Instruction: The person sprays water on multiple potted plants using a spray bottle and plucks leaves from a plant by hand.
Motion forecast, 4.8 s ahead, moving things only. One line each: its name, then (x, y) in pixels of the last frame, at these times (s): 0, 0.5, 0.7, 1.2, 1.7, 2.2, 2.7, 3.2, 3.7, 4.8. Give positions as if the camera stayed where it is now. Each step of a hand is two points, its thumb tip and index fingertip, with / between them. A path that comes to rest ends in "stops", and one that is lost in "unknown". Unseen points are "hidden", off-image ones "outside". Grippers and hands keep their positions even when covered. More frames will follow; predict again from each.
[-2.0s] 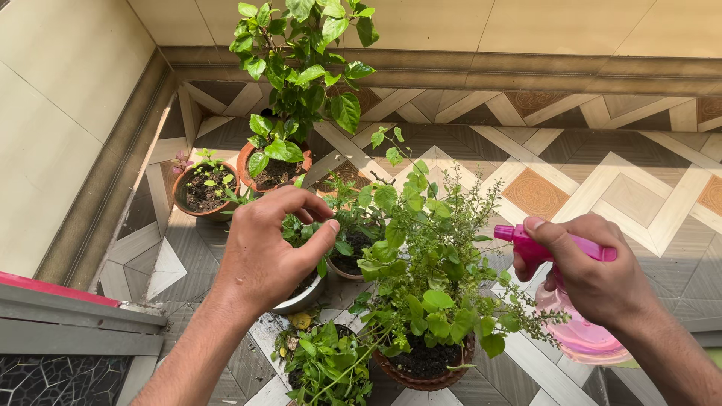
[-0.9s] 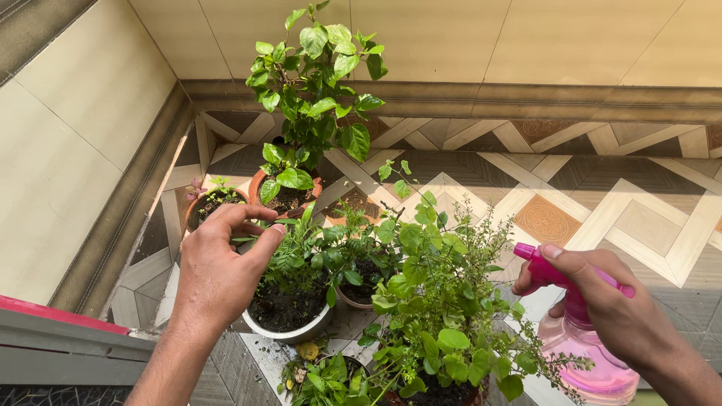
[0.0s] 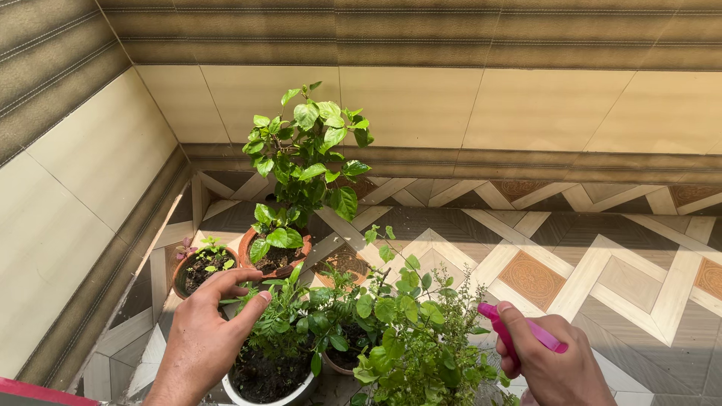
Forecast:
pink spray bottle: (530, 367) (529, 381) (535, 376) (531, 367) (526, 369) (536, 374) (572, 380) outside outside outside
left hand: (269, 295)/(256, 278) (263, 299)/(257, 284) (251, 307)/(246, 293) (236, 313)/(232, 301) (245, 311)/(240, 299) (257, 308)/(251, 296) (270, 309)/(266, 295) (269, 316)/(264, 301) (278, 321)/(271, 307) outside
right hand: (504, 304)/(508, 351) (507, 299)/(501, 341) (512, 290)/(506, 330) (508, 291)/(502, 323) (507, 290)/(500, 322) (518, 299)/(513, 333) (549, 295)/(527, 327) (574, 380)/(571, 403) outside outside

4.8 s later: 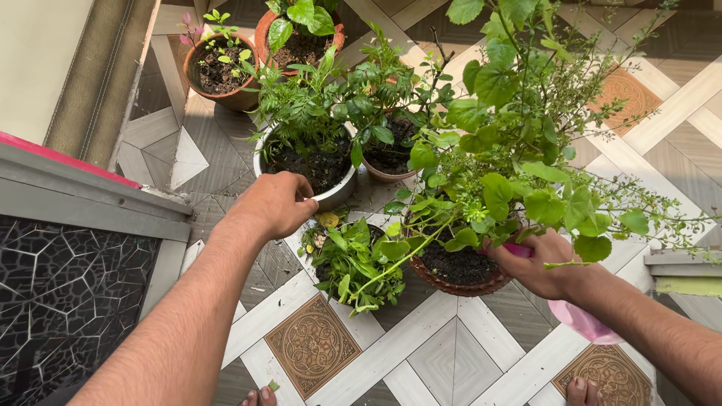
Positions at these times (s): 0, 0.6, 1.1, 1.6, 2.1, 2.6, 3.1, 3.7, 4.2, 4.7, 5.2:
pink spray bottle: (564, 299) (593, 303) (549, 323) (550, 315) (560, 299) (565, 296) (559, 286) (632, 233) (640, 224) (596, 261) (577, 264)
left hand: (312, 209)/(307, 201) (303, 222)/(295, 212) (308, 230)/(299, 221) (305, 237)/(295, 226) (287, 233)/(278, 225) (274, 230)/(266, 222) (295, 217)/(287, 206) (292, 195)/(285, 177) (300, 196)/(293, 182) stops
right hand: (488, 246)/(492, 247) (525, 246)/(534, 248) (530, 247)/(524, 280) (538, 237)/(520, 270) (559, 230)/(538, 258) (551, 225)/(538, 253) (566, 217)/(542, 246) (558, 192)/(572, 203) (581, 198)/(576, 189) (509, 244)/(513, 240) (480, 264)/(490, 254)

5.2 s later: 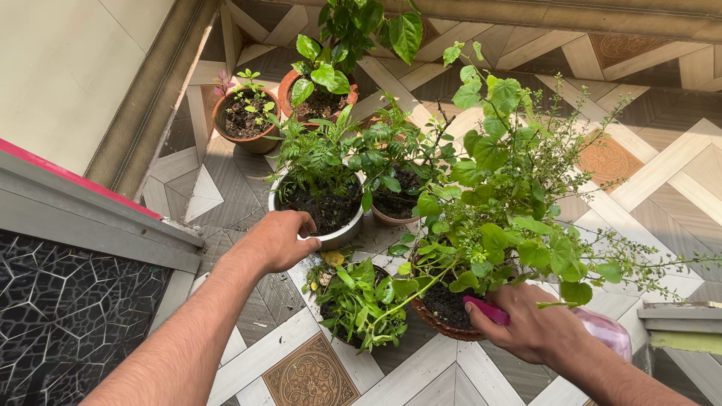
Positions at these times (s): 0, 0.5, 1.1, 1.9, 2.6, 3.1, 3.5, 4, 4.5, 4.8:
pink spray bottle: (570, 327) (552, 372) (547, 347) (543, 353) (533, 346) (545, 368) (536, 372) (532, 365) (549, 368) (555, 368)
left hand: (314, 246)/(308, 232) (288, 295)/(283, 278) (290, 280)/(284, 264) (297, 284)/(293, 262) (290, 284)/(287, 261) (286, 286)/(281, 264) (288, 284)/(283, 262) stops
right hand: (478, 321)/(488, 312) (505, 331)/(482, 311) (512, 277)/(510, 310) (518, 276)/(506, 310) (519, 273)/(501, 305) (511, 290)/(510, 323) (497, 296)/(500, 329) (500, 306)/(509, 336) (517, 314)/(516, 327) (530, 331)/(519, 302)

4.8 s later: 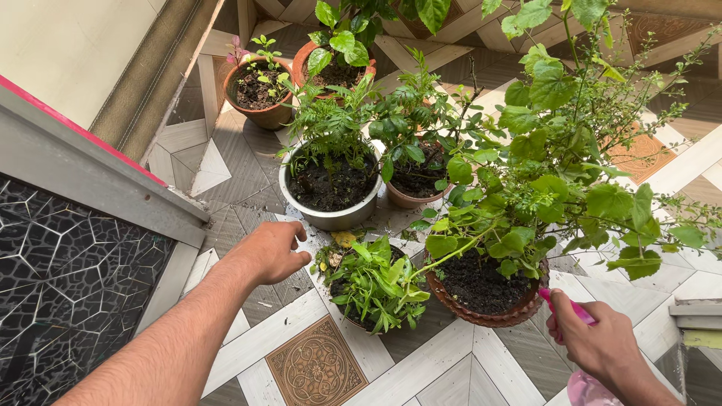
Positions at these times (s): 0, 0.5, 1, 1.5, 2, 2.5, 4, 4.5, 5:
pink spray bottle: (587, 363) (569, 363) (566, 363) (564, 358) (566, 365) (554, 361) (496, 345) (582, 355) (571, 336)
left hand: (306, 256)/(299, 238) (305, 256)/(299, 238) (305, 256)/(299, 239) (303, 257)/(298, 240) (303, 258)/(299, 241) (305, 255)/(300, 240) (365, 297)/(373, 272) (345, 286)/(331, 275) (342, 298)/(331, 278)
right hand: (559, 324)/(548, 292) (545, 283)/(531, 317) (542, 289)/(527, 322) (526, 304)/(523, 312) (531, 297)/(524, 310) (528, 282)/(523, 322) (441, 267)/(447, 312) (495, 288)/(513, 328) (472, 275)/(500, 313)

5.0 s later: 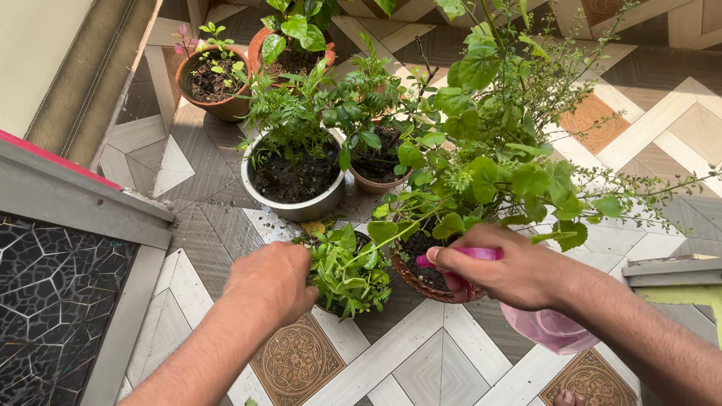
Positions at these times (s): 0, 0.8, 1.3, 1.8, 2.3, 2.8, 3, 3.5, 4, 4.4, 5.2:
pink spray bottle: (521, 302) (509, 299) (518, 300) (517, 305) (466, 311) (460, 306) (457, 307) stops
left hand: (309, 286)/(298, 267) (314, 266)/(315, 250) (294, 255)/(305, 237) (277, 260)/(304, 247) (308, 267)/(308, 260) (305, 270)/(305, 257) (311, 273)/(317, 248) (327, 261)/(338, 237) (329, 271)/(333, 262) stops
right hand: (429, 253)/(458, 286) (423, 249)/(450, 287) (440, 243)/(465, 282) (440, 242)/(457, 282) (421, 258)/(432, 299) (423, 252)/(428, 297) (419, 249)/(421, 293) (416, 249)/(417, 293) (415, 248)/(419, 296) (412, 254)/(408, 288) (407, 254)/(412, 295)

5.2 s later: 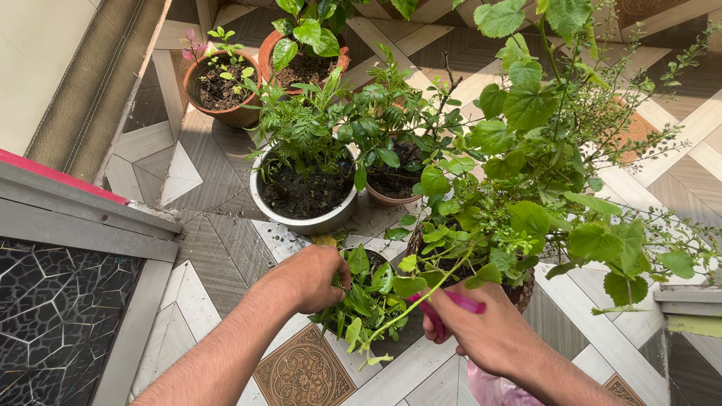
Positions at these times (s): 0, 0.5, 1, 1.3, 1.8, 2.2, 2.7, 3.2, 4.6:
pink spray bottle: (483, 355) (481, 358) (490, 353) (495, 353) (492, 355) (485, 356) (483, 358) (483, 356) (498, 356)
right hand: (425, 287)/(430, 332) (412, 331)/(421, 325) (415, 294)/(434, 331) (418, 295)/(444, 332) (432, 282)/(435, 327) (440, 278)/(427, 328) (445, 259)/(427, 314) (460, 262)/(431, 315) (452, 264)/(445, 318)

